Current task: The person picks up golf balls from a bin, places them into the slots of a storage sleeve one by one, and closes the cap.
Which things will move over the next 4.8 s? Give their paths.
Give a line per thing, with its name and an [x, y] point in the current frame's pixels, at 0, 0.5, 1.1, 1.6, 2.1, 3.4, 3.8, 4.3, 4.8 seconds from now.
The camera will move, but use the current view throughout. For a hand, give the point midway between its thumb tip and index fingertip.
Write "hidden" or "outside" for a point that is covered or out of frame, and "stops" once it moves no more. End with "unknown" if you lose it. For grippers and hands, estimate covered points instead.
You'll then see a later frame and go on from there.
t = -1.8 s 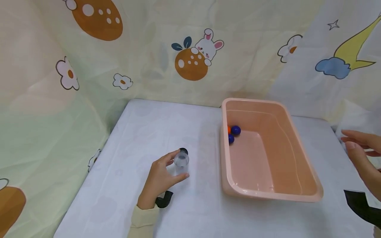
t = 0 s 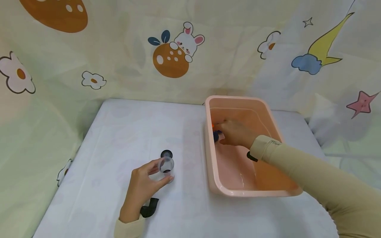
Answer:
blue golf ball: [215, 137] [215, 137] [215, 138] [216, 136] [221, 130] [224, 119] [214, 120] [193, 129] [176, 137]
right hand: [217, 139] [217, 138] [213, 136] [214, 137] [221, 131] [226, 122] [216, 122] [197, 130] [180, 140]

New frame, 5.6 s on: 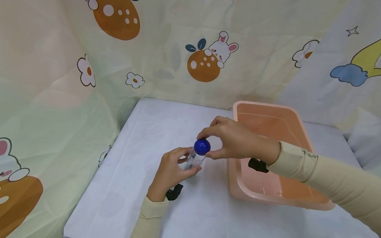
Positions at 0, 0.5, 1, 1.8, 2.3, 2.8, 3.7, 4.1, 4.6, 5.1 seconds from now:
blue golf ball: [202, 147] [200, 153] [201, 155] [195, 165] [194, 166] [192, 167] stops
right hand: [204, 149] [202, 155] [203, 156] [209, 145] [241, 121] [254, 116] [243, 125] [243, 131] [240, 134] [240, 132]

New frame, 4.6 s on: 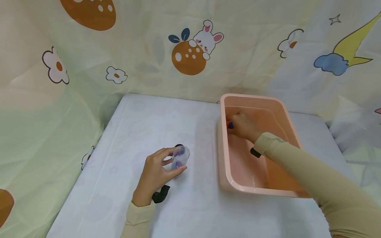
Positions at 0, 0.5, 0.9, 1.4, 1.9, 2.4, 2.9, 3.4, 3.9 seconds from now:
orange golf ball: [227, 124] hidden hidden hidden [229, 122] [234, 120] [240, 117] [231, 122] [212, 135]
right hand: [229, 128] [228, 126] [228, 123] [227, 122] [228, 123] [237, 123] [242, 118] [235, 125] [218, 136]

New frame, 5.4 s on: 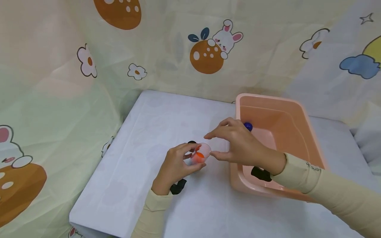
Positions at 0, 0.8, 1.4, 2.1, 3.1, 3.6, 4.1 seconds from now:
orange golf ball: [198, 158] [198, 159] [199, 158] [199, 158] [201, 160] [204, 163] [207, 164]
blue golf ball: [248, 127] [248, 127] [248, 127] [248, 127] [248, 127] [253, 128] [256, 127]
clear plastic storage sleeve: [201, 155] [201, 154] [201, 154] [201, 154] [203, 157] [205, 160] [207, 161]
left hand: [205, 157] [204, 158] [203, 158] [203, 158] [206, 160] [208, 162] [211, 164]
right hand: [210, 147] [242, 127] [254, 118] [255, 118] [261, 127] [262, 126] [261, 129]

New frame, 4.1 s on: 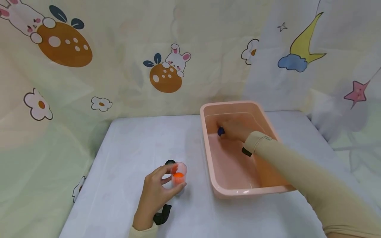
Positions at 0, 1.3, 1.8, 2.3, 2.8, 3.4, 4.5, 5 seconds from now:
blue golf ball: [221, 132] [245, 141] [245, 144] [243, 143] [232, 142] [208, 145] [184, 165] [183, 169]
clear plastic storage sleeve: [179, 175] [184, 178] [185, 178] [183, 178] [185, 176] [183, 176] [182, 181] [183, 182]
right hand: [226, 133] [244, 142] [246, 144] [244, 143] [232, 144] [209, 147] [185, 171] [184, 175]

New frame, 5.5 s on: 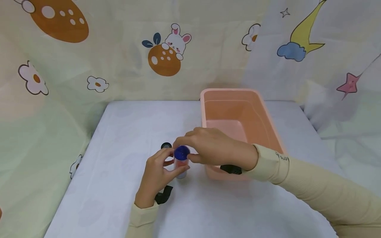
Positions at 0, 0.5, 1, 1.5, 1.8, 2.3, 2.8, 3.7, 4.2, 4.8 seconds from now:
blue golf ball: [182, 153] [179, 153] [175, 155] [171, 157] [169, 159] [165, 164] [158, 168] [156, 168] [159, 167] [167, 164]
clear plastic storage sleeve: [182, 165] [178, 162] [175, 161] [171, 162] [170, 163] [166, 166] [158, 168] [156, 169] [159, 168] [168, 166]
black round cap: [166, 146] [166, 146] [166, 146] [166, 146] [166, 146] [166, 146] [166, 146] [161, 141] [158, 138] [168, 138]
left hand: [184, 161] [183, 159] [179, 159] [175, 161] [173, 163] [169, 170] [161, 174] [159, 174] [162, 173] [170, 169]
right hand: [181, 156] [185, 147] [180, 138] [171, 117] [164, 118] [162, 132] [162, 142] [166, 145] [159, 140] [163, 141]

